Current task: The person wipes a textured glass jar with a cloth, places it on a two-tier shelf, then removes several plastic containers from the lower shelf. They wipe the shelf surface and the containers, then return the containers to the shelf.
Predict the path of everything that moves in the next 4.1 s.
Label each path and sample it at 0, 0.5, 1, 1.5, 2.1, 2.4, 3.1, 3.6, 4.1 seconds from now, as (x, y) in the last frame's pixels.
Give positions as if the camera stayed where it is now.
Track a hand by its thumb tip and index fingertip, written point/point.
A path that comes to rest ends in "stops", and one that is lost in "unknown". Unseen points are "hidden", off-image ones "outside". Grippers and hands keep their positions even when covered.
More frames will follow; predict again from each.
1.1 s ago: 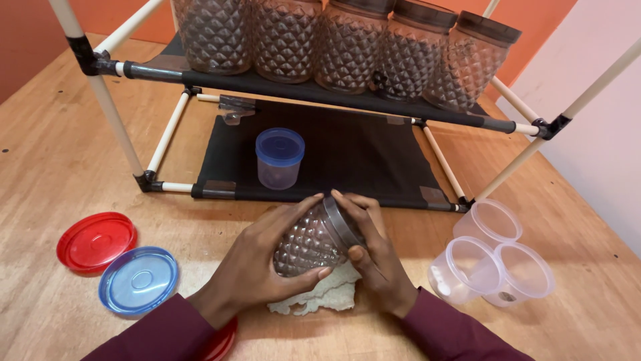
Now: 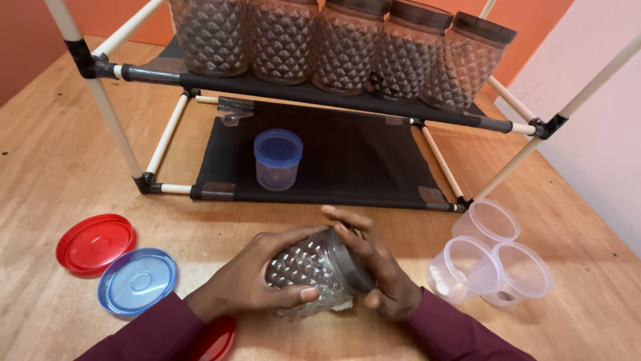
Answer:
textured glass jar with dark lid: (314, 271) (314, 261) (276, 209) (261, 201) (300, 231) (300, 225) (288, 220) (298, 218) (300, 241)
white cloth: (339, 304) (339, 304) (339, 304) (326, 245) (304, 231) (337, 214) (327, 230) (321, 250) (316, 230)
left hand: (314, 298)/(326, 228) (324, 301)/(316, 217) (262, 224)/(275, 175) (241, 207)/(262, 174) (297, 253)/(282, 191) (303, 244)/(284, 190) (296, 240)/(274, 179) (311, 248)/(287, 171) (319, 275)/(312, 200)
right hand: (374, 301)/(335, 223) (357, 274)/(330, 215) (322, 267)/(314, 222) (341, 242)/(331, 236) (321, 268)/(307, 228) (329, 258)/(337, 200) (332, 261)/(324, 217) (343, 253)/(329, 224) (348, 253)/(324, 223)

